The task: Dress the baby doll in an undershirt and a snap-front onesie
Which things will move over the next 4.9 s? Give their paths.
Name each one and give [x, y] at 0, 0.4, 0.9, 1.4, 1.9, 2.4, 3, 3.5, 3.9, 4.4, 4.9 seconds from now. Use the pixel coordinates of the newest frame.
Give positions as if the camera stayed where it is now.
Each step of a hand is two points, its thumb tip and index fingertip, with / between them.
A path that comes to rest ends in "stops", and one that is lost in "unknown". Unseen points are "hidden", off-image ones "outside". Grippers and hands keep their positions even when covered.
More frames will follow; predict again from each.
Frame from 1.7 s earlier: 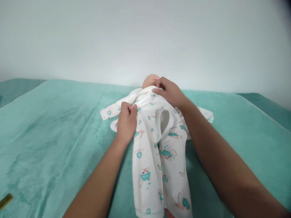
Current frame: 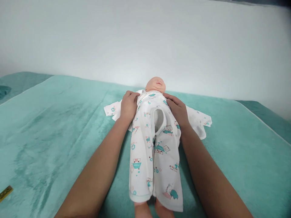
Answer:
white printed baby pants: [155, 145] [155, 145] [157, 149] [157, 148] [157, 156] [158, 155] [157, 149] [158, 156] [160, 161] [159, 165] [162, 165]
left hand: [136, 98]/[141, 97] [134, 102]/[133, 97] [138, 108]/[139, 110] [131, 193]/[135, 181] outside/[145, 216] [140, 217]/[142, 210] outside outside outside outside outside/[157, 206]
right hand: [167, 101]/[163, 95] [168, 100]/[164, 95] [159, 105]/[154, 101] [165, 214]/[153, 206] [152, 206]/[146, 204] outside [176, 213]/[177, 201] outside outside outside [184, 142]/[177, 139]

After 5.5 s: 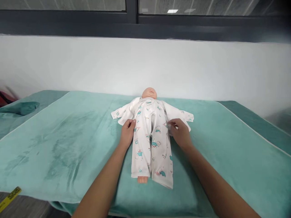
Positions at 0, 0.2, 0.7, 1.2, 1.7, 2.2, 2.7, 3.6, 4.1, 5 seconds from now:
white printed snap-front baby shirt: [151, 109] [151, 109] [151, 109] [151, 109] [150, 113] [150, 113] [151, 115] [149, 117] [151, 119] [152, 118]
left hand: [135, 121]/[135, 127] [135, 121]/[134, 127] [141, 127]/[135, 132] [137, 127]/[134, 134] [126, 121]/[123, 117] [131, 117]/[130, 119] [127, 118]/[121, 118] [137, 101]/[138, 100] [142, 99]/[146, 96] [146, 99]/[148, 97]
right hand: [173, 126]/[169, 123] [155, 102]/[153, 101] [140, 100]/[146, 101] [141, 100]/[145, 100] [147, 110]/[145, 103] [176, 115]/[180, 120] [157, 95]/[158, 102] [155, 100]/[153, 100] [153, 99]/[151, 99] [153, 99]/[150, 98]

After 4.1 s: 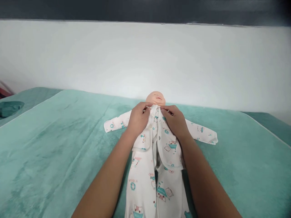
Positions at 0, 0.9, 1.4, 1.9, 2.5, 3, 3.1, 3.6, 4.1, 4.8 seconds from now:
left hand: [148, 109]/[153, 106] [153, 110]/[156, 107] [153, 109]/[159, 108] stops

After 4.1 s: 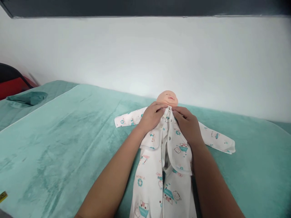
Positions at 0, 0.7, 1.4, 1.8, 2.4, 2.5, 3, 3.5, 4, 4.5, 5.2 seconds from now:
left hand: [164, 109]/[170, 108] [164, 110]/[171, 108] [169, 110]/[169, 110] [168, 108]/[169, 111] [170, 108]/[173, 108] [169, 108]/[172, 108] [170, 113]/[171, 106] [168, 110]/[173, 109] [165, 108]/[170, 110] stops
right hand: [175, 113]/[170, 111] [174, 113]/[170, 111] [174, 112]/[170, 110] [175, 113]/[171, 110] [174, 112]/[172, 108] [174, 112]/[171, 108] [173, 114]/[170, 110] [173, 114]/[173, 110] [179, 114]/[172, 112] stops

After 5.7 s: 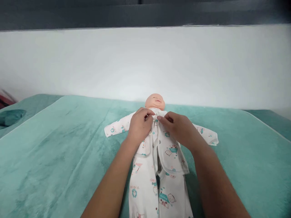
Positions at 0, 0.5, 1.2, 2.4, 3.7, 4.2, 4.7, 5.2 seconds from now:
left hand: [149, 117]/[155, 117] [151, 123]/[154, 127] [161, 126]/[162, 128] [158, 126]/[158, 127] [157, 125]/[156, 127] [156, 126]/[156, 124] [150, 136]/[149, 142] [152, 146]/[151, 149]
right hand: [160, 119]/[169, 127] [164, 128]/[171, 136] [166, 126]/[164, 123] [163, 128]/[159, 123] [160, 128]/[160, 126] [159, 131]/[157, 125] [156, 138]/[168, 147] [163, 152]/[171, 159]

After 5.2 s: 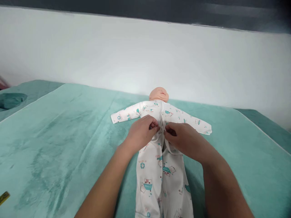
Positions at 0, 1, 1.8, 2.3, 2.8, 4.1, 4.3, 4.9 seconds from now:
left hand: [158, 128]/[157, 130] [163, 125]/[161, 126] [162, 125]/[161, 126] [164, 126]/[160, 123] [160, 126]/[160, 120] [140, 136]/[138, 137] [139, 138]/[137, 139] [142, 151]/[138, 152]
right hand: [167, 134]/[174, 139] [166, 128]/[165, 125] [164, 129]/[163, 124] [161, 131]/[160, 126] [163, 129]/[162, 123] [160, 139]/[156, 141] [167, 137]/[164, 137] [165, 147]/[163, 151]

